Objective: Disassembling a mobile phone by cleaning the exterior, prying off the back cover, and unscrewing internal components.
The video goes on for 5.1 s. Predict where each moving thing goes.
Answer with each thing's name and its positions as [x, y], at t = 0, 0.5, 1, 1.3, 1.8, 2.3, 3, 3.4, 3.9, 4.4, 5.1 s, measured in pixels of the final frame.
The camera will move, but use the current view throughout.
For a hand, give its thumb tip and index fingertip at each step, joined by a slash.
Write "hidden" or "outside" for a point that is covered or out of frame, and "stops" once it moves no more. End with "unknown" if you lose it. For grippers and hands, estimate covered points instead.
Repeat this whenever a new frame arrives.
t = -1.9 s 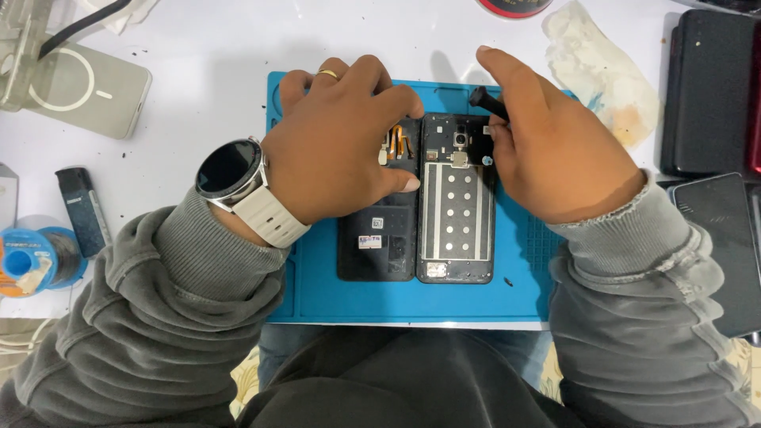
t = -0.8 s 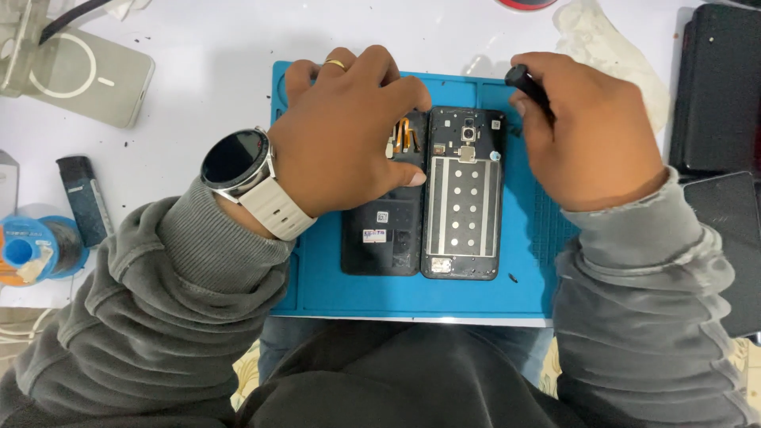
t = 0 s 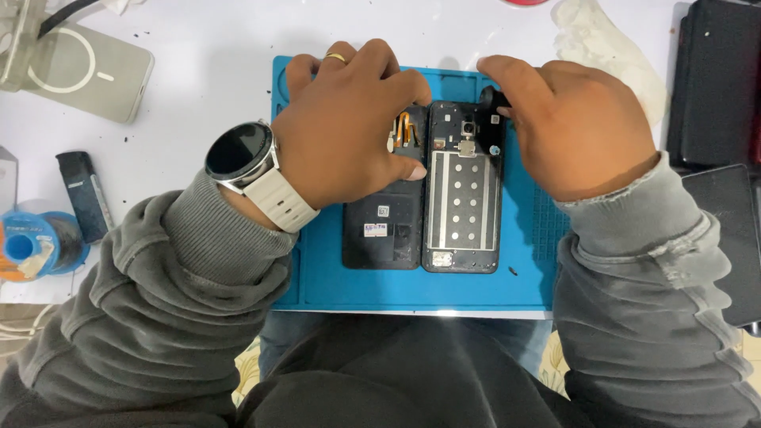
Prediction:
black and yellow precision screwdriver: [497, 101] [514, 91] [505, 76] [505, 82] [451, 122] [437, 138] [601, 91] [573, 73] [559, 77] [543, 83] [522, 71]
left hand: [417, 176]/[419, 99] [418, 174]/[416, 102] [418, 177]/[418, 102] [418, 176]/[418, 101] [417, 173]/[413, 105] [404, 159]/[407, 121] [404, 131]/[408, 115] [414, 142]/[429, 98] stops
right hand: [523, 103]/[490, 64] [514, 112]/[514, 53] [508, 121]/[513, 43] [512, 122]/[506, 55] [449, 154]/[447, 73] [433, 153]/[429, 78] [614, 63]/[628, 15] [569, 58]/outside [544, 61]/[598, 6] [514, 72]/[572, 11] [480, 74]/[515, 3]

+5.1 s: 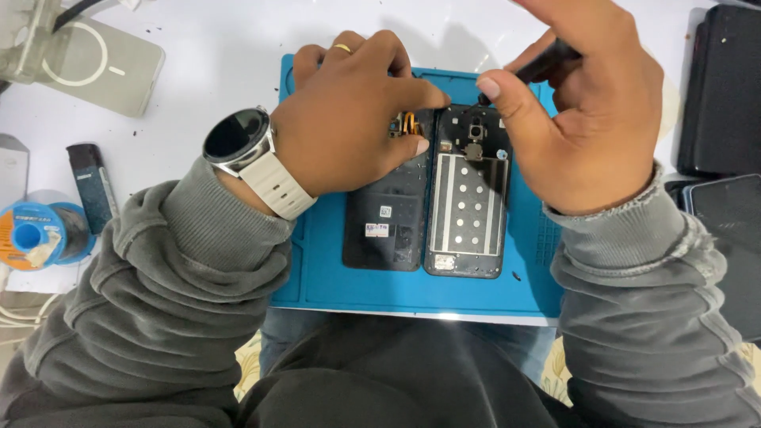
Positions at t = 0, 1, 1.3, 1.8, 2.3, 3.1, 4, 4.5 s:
black and yellow precision screwdriver: [531, 70] [541, 77] [534, 80] [545, 76] [555, 70] [580, 57] [465, 88] [466, 92]
right hand: [489, 73]/[527, 1] [510, 74]/outside [493, 94]/outside [522, 83]/outside [528, 82]/outside [566, 64]/outside [468, 118]/[477, 13] [470, 120]/[474, 24]

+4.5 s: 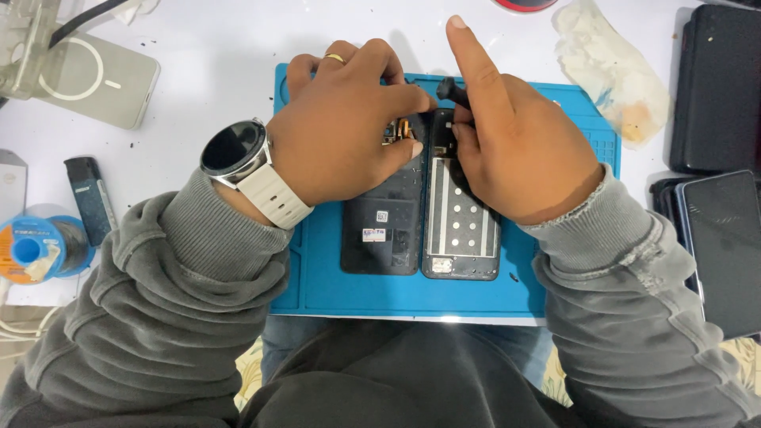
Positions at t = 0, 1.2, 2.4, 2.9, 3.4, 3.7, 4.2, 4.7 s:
black and yellow precision screwdriver: [457, 96] [465, 107] [435, 125] [435, 119] [439, 110] [432, 137] [643, 88] [589, 74]
small camera module with orange flex cables: [396, 130] [396, 129] [396, 128] [397, 127] [397, 127] [395, 146] [408, 143] [408, 143]
left hand: [413, 142]/[421, 105] [413, 139]/[421, 111] [414, 141]/[417, 115] [414, 140]/[413, 113] [416, 141]/[411, 115] [400, 110]/[415, 87] [411, 101]/[413, 85] [416, 122]/[418, 94]
right hand: [462, 123]/[462, 30] [473, 113]/[462, 38] [475, 111]/[423, 59] [460, 116]/[417, 68] [460, 126]/[436, 52] [436, 145]/[431, 61] [695, 36]/[605, 36] [562, 60]/outside

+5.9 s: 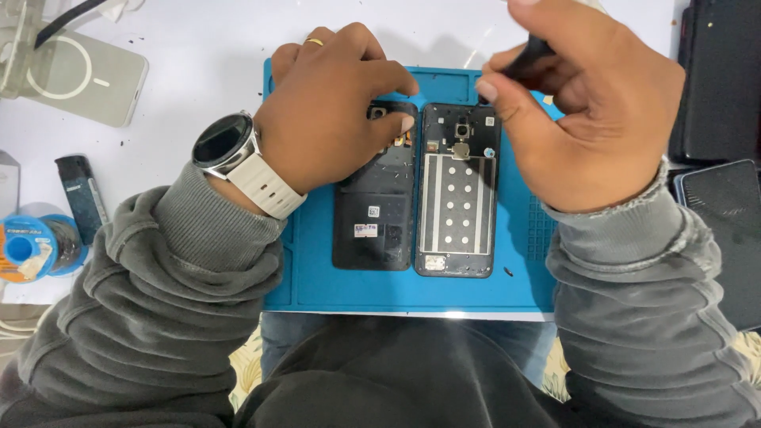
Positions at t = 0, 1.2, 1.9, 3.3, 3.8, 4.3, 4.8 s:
black and yellow precision screwdriver: [518, 67] [541, 67] [542, 72] [585, 47] [479, 79] [462, 82] [470, 91]
right hand: [486, 72]/[527, 10] [547, 65]/outside [530, 69]/[555, 23] [554, 60]/outside [483, 111]/[472, 26] [472, 104]/[460, 47] [477, 109]/[468, 40]

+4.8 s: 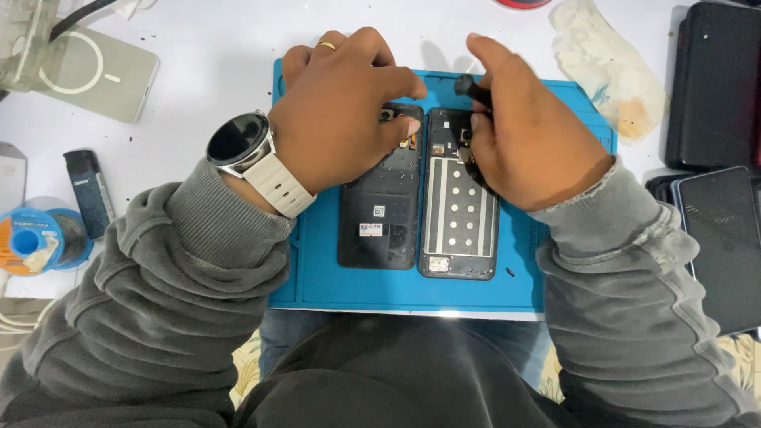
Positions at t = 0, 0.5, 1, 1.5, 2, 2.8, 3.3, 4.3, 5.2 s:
black and yellow precision screwdriver: [477, 93] [582, 63] [573, 67] [556, 83] [550, 66] [471, 97] [466, 110] [630, 48] [522, 71]
right hand: [483, 110]/[477, 44] [576, 37]/outside [563, 48]/outside [514, 82]/[575, 9] [525, 84]/outside [488, 114]/[465, 57] [469, 127]/[469, 44] [670, 9]/[619, 7] [479, 74]/[545, 8]

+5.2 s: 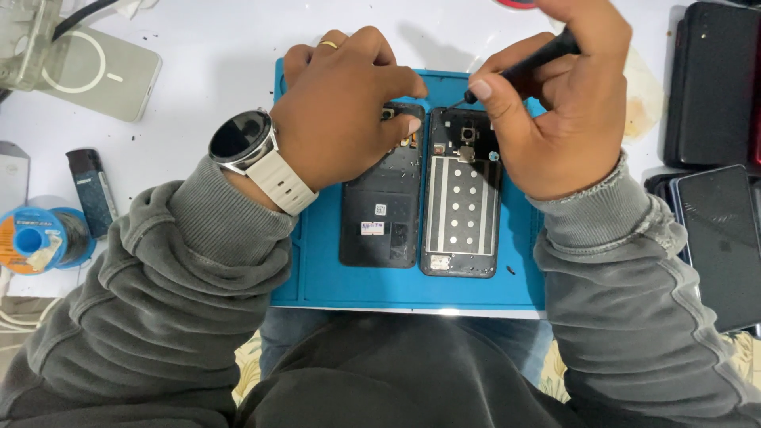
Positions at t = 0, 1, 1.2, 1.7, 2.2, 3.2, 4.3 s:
black and yellow precision screwdriver: [520, 70] [501, 68] [503, 70] [508, 75] [518, 59] [530, 54] [507, 65]
left hand: [413, 121]/[419, 91] [419, 119]/[428, 106] [419, 119]/[429, 107] [419, 114]/[430, 107] [429, 103]/[430, 112] [432, 112]/[435, 108] [431, 110]/[431, 112]
right hand: [477, 73]/[542, 7] [473, 82]/[508, 2] [483, 71]/outside [481, 85]/outside [506, 65]/outside [536, 55]/outside [497, 67]/outside

